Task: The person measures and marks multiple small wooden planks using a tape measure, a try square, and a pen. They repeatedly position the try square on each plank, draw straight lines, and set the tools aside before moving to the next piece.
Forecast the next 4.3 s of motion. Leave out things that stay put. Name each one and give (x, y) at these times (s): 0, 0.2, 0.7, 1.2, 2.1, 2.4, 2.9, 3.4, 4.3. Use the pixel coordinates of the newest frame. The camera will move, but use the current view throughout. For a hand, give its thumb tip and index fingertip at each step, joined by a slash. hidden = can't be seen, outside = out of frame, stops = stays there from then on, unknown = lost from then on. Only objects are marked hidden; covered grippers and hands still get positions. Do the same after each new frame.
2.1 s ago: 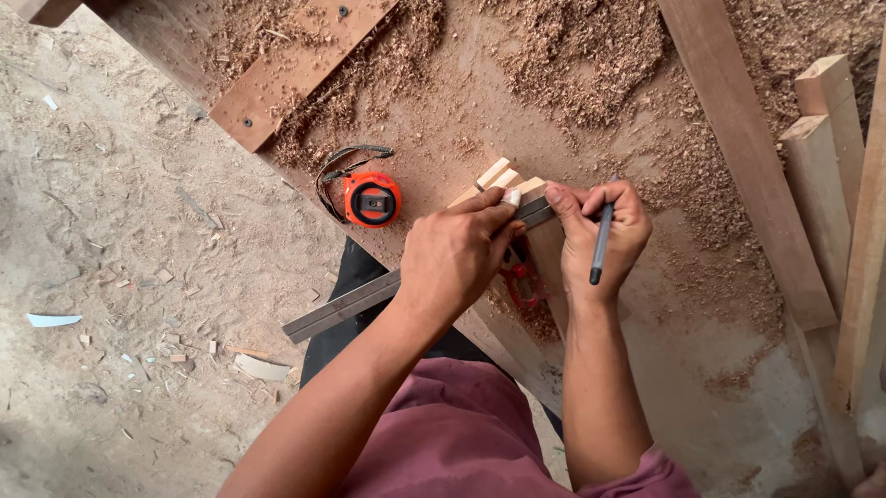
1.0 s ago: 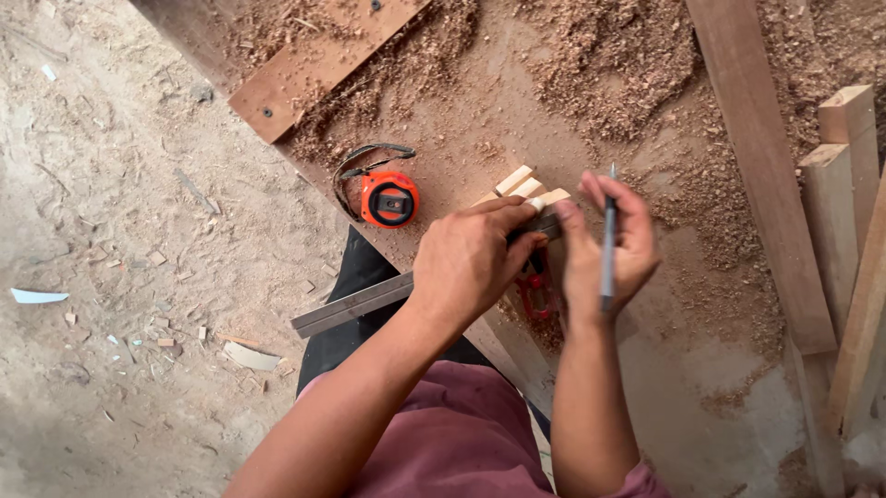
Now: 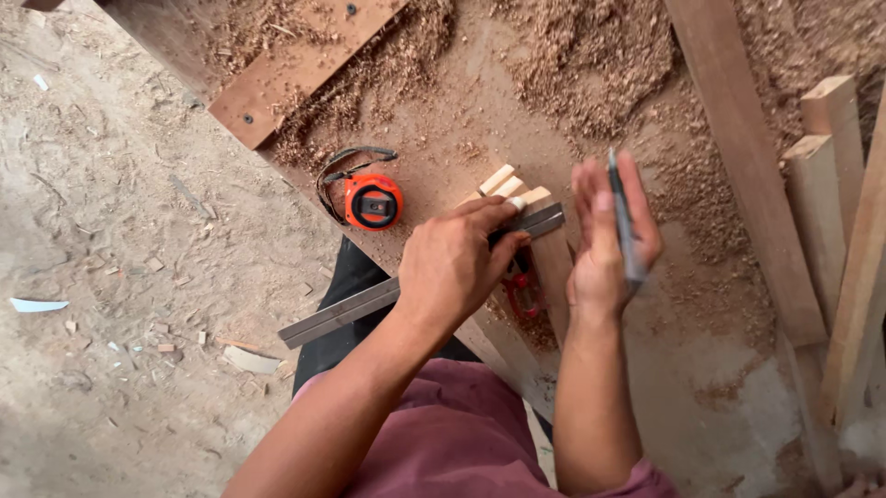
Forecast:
steel try square with red head: (424, 277) (422, 278) (423, 280) (422, 279) (422, 280) (423, 279) (396, 317) (327, 186) (418, 179)
gray pen: (623, 221) (634, 240) (629, 210) (621, 206) (640, 213) (673, 230) (668, 250) (603, 298) (529, 310)
left hand: (521, 237)/(512, 210) (525, 236)/(514, 206) (527, 237)/(516, 205) (527, 237)/(514, 206) (526, 237)/(518, 204) (524, 235)/(515, 205) (464, 278)/(446, 228) (327, 166)/(321, 145) (502, 171)/(506, 136)
right hand: (603, 202)/(616, 173) (583, 214)/(579, 213) (577, 203)/(577, 203) (567, 198)/(570, 199) (591, 193)/(589, 197) (636, 201)/(628, 201) (667, 209)/(653, 195) (581, 287)/(611, 268) (501, 285)/(555, 272)

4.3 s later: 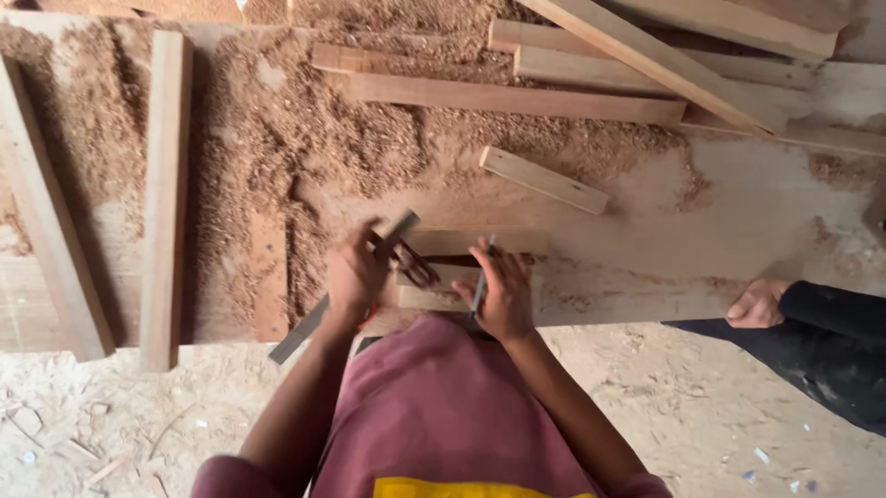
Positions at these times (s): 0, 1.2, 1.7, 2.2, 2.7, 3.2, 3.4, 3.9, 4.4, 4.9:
orange tape measure: (365, 313) (414, 305) (469, 326) (470, 330) (479, 350) (358, 358) (348, 367) (395, 353) (466, 334) (422, 286)
steel try square with red head: (354, 279) (281, 224) stops
gray pen: (483, 278) (459, 311) (535, 327) (537, 316) (523, 338) (675, 266) (632, 258) (538, 239) (542, 286) (571, 246)
short wooden plank: (478, 242) (478, 242) (478, 242) (478, 242) (478, 242) (478, 242) (478, 242) (498, 214) (524, 242) (482, 235)
left hand: (394, 234)/(380, 218) (432, 340)/(402, 275) (483, 346)/(459, 304) (467, 336)/(450, 292) (507, 368)/(485, 326) (373, 348)/(369, 359) (353, 349)/(362, 364) (392, 337)/(401, 351) (461, 305)/(471, 321) (422, 267)/(425, 281)
right hand: (454, 281)/(474, 246) (427, 318)/(420, 279) (498, 320)/(493, 299) (500, 320)/(490, 298) (491, 347)/(489, 342) (663, 258)/(644, 260) (575, 216)/(550, 202) (499, 249)/(518, 229) (499, 271)/(511, 256) (543, 221)/(567, 225)

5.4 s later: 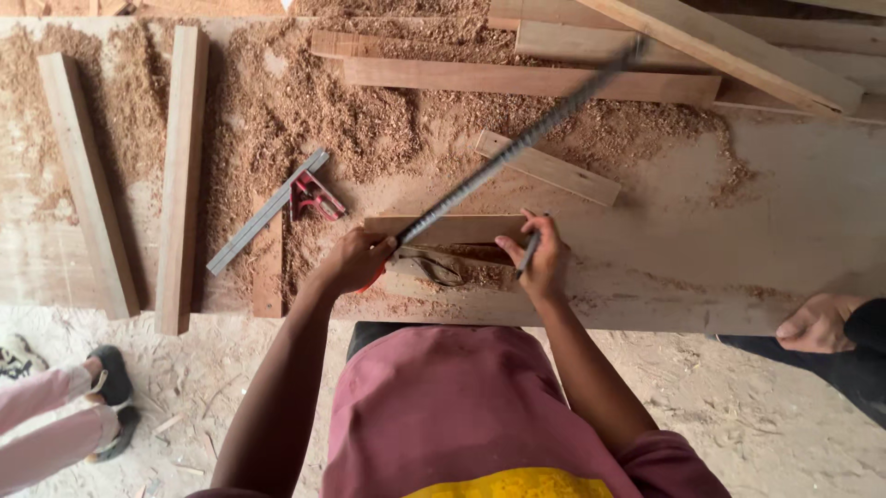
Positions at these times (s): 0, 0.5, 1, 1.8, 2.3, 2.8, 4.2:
orange tape measure: (371, 271) (360, 311) (346, 294) (325, 266) stops
steel try square with red head: (280, 205) (280, 205) (280, 205) (287, 195) (301, 181) (382, 216) (364, 304)
gray pen: (529, 249) (607, 288) (497, 289) (535, 260) (528, 241) (521, 235) (467, 213)
short wooden plank: (447, 230) (453, 224) (453, 224) (455, 228) (456, 230) (469, 218) (444, 252)
left hand: (389, 241)/(387, 261) (374, 306)/(382, 285) (409, 307)/(412, 269) (314, 183)/(291, 162) (323, 191)/(309, 163) (467, 256)/(435, 203) (385, 328)/(383, 264)
right hand: (499, 238)/(526, 230) (603, 261)/(578, 255) (472, 271)/(474, 264) (513, 239)/(541, 226) (494, 216)/(539, 214) (503, 205)/(533, 209) (437, 208)/(437, 202)

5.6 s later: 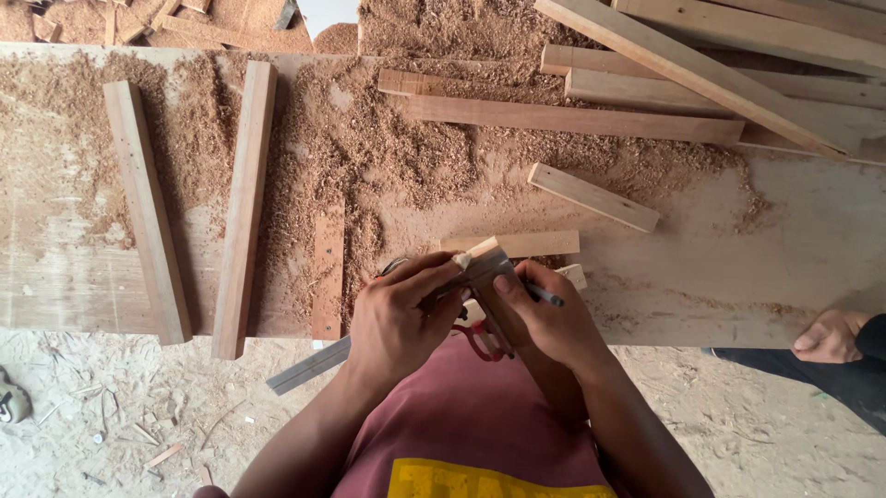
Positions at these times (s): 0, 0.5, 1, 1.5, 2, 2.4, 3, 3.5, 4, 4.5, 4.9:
orange tape measure: (379, 281) (379, 281) (379, 281) (379, 281) (379, 281) (379, 281) (379, 281) (379, 281) (401, 300) (479, 305) (425, 268)
steel try square with red head: (399, 321) (392, 322) (393, 310) (386, 312) (387, 334) (404, 298) (372, 240) (351, 226) stops
gray pen: (540, 292) (529, 293) (537, 285) (514, 294) (521, 313) (535, 277) (572, 262) (596, 252) (575, 256) (545, 298) (597, 250)
short wooden plank: (529, 335) (528, 335) (523, 330) (513, 339) (513, 340) (523, 309) (522, 233) (519, 234) (506, 238) stops
left hand: (458, 294)/(457, 264) (458, 289)/(456, 266) (459, 273)/(457, 249) (446, 280)/(444, 260) (446, 303)/(412, 231) (433, 268)/(407, 215) (388, 210)/(361, 185) (382, 207)/(367, 175) (417, 317)/(401, 281) (486, 323)/(490, 272) (448, 266)/(433, 274)
right hand: (501, 281)/(498, 295) (491, 286)/(502, 297) (507, 265)/(497, 275) (489, 280)/(484, 283) (489, 296)/(488, 305) (499, 270)/(503, 270) (555, 230)/(563, 227) (563, 230)/(591, 219) (583, 229)/(571, 232) (514, 299)/(517, 287) (577, 241)/(586, 236)

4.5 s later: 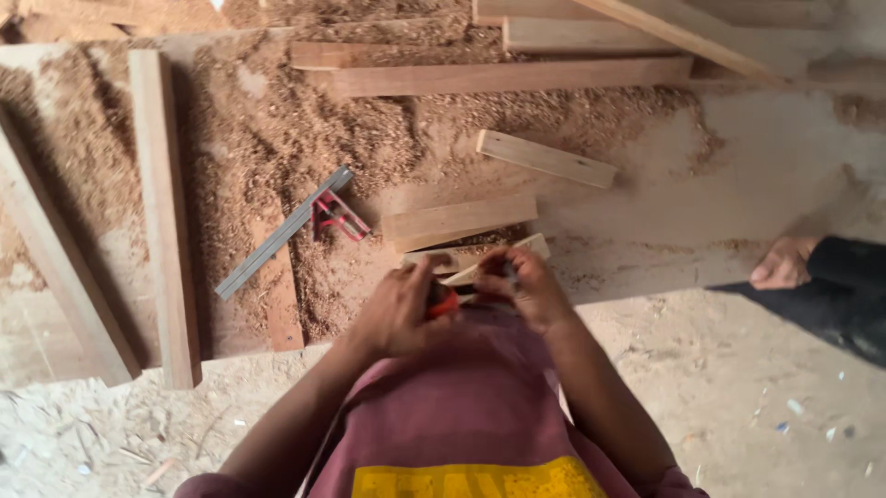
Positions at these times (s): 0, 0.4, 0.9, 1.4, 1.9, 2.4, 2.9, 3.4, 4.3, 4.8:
orange tape measure: (439, 302) (380, 261) (352, 239) (370, 233) (375, 238) (399, 257) (403, 259) (415, 254) stops
gray pen: (509, 274) (557, 214) (553, 204) (541, 208) (544, 206) (521, 202) (486, 224) (488, 216) (485, 259) (510, 246)
left hand: (450, 314)/(448, 259) (405, 253)/(392, 263) (374, 237)/(371, 237) (377, 230)/(374, 240) (385, 232)/(378, 242) (402, 244)/(403, 254) (397, 242)/(400, 254) (402, 237)/(403, 245) (410, 254)/(402, 267) (407, 248)/(403, 267)
right hand: (478, 280)/(479, 266) (535, 207)/(544, 201) (530, 202)/(538, 200) (537, 208)/(537, 203) (526, 202)/(541, 202) (476, 206)/(480, 206) (441, 247)/(453, 237) (446, 240)/(464, 236) (444, 268)/(458, 257) (461, 243)/(471, 236)

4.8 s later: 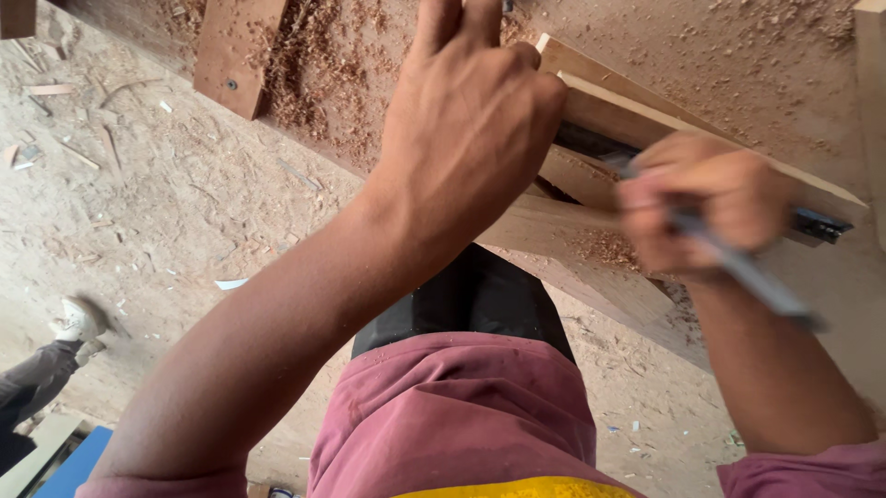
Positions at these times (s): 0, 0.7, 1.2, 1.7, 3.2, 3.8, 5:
orange tape measure: (537, 125) (524, 118) (536, 124) (552, 128) (528, 133) (397, 253) (477, 72)
gray pen: (727, 256) (873, 183) (635, 247) (666, 230) (877, 337) (774, 197) (812, 211)
left hand: (542, 96)/(503, 119) (536, 66)/(502, 96) (541, 96)/(503, 127) (552, 105)/(517, 129) (523, 102)/(500, 141) (404, 264)/(411, 258) (511, 70)/(497, 72)
right hand: (647, 172)/(666, 169) outside/(883, 183) (568, 177)/(607, 184) (573, 174)/(615, 175) (854, 251)/outside (718, 157)/(804, 110) (823, 143)/(820, 149)

